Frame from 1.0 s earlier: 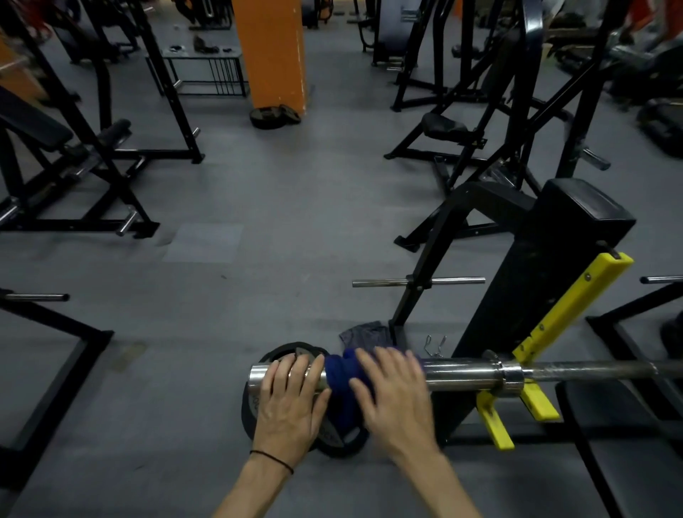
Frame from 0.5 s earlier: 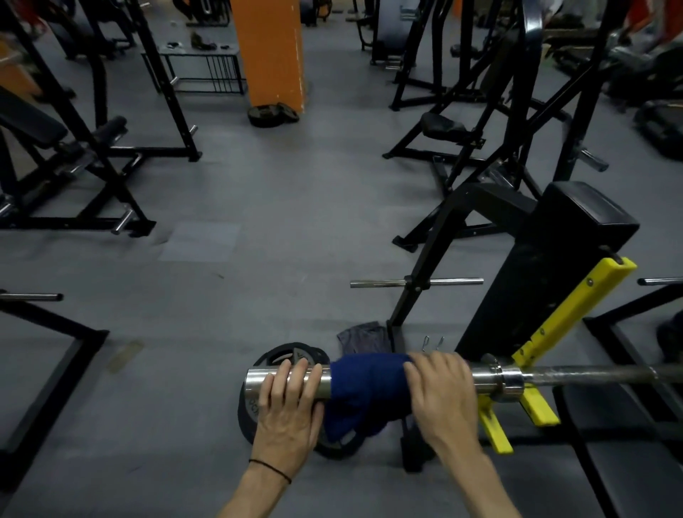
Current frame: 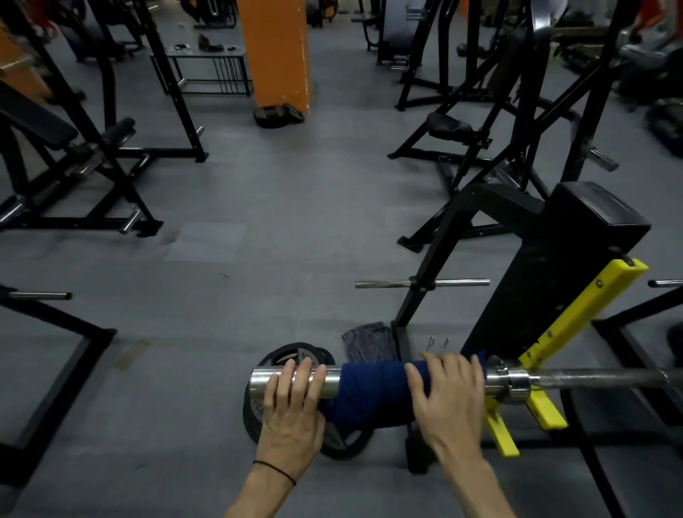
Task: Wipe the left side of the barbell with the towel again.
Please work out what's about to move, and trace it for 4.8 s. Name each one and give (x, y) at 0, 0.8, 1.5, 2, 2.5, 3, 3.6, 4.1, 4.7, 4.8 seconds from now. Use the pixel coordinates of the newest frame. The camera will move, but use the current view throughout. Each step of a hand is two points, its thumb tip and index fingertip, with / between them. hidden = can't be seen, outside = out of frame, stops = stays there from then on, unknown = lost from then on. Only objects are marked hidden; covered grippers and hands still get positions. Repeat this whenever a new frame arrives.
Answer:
blue towel: (393, 393) (395, 393) (354, 381) (338, 385) (339, 389) (335, 392) (336, 394) (315, 393) (323, 394) (317, 382)
left hand: (312, 411)/(314, 364) (311, 415)/(314, 367) (312, 433)/(314, 382) (310, 433)/(314, 384) (278, 377)/(279, 348) (264, 365)/(272, 374) (267, 374)/(275, 371) (259, 412)/(268, 376) (263, 434)/(262, 376) (266, 429)/(261, 375)
right hand: (416, 360)/(427, 358) (421, 363)/(433, 359) (326, 379)/(343, 358) (343, 366)/(352, 361) (348, 383)/(356, 354) (332, 382)/(345, 358) (368, 363)/(375, 360) (330, 377)/(348, 351) (333, 359)/(349, 350) (279, 372)/(296, 357)

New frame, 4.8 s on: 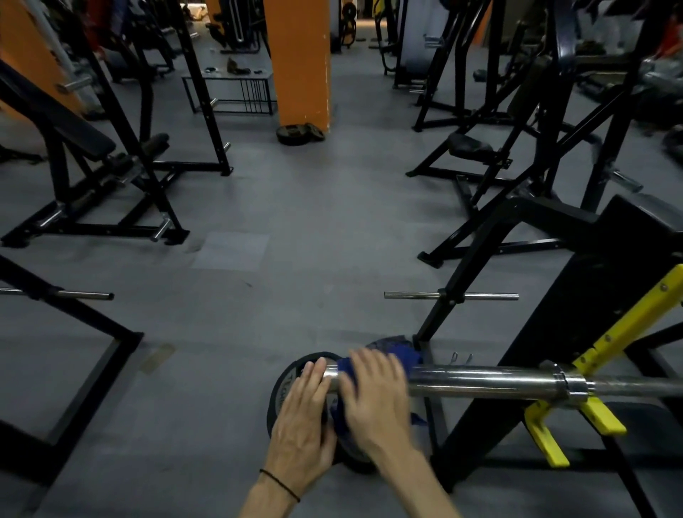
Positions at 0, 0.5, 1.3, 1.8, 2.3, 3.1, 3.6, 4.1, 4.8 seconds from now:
blue towel: (378, 378) (375, 382) (365, 390) (352, 387) (309, 393) (327, 394) (318, 388) (321, 406) (418, 306)
left hand: (328, 422)/(327, 369) (330, 418)/(325, 366) (290, 431)/(288, 371) (277, 410)/(280, 356) (261, 417)/(262, 363) (276, 391)/(272, 351) (269, 392)/(262, 354) (278, 380)/(269, 346) (317, 258)/(309, 217)
right hand: (345, 366)/(354, 355) (328, 393)/(342, 356) (367, 372)/(393, 353) (299, 387)/(324, 356) (290, 391)/(310, 358) (315, 392)/(310, 349) (320, 391)/(326, 347) (328, 367)/(328, 353) (425, 229)/(416, 226)

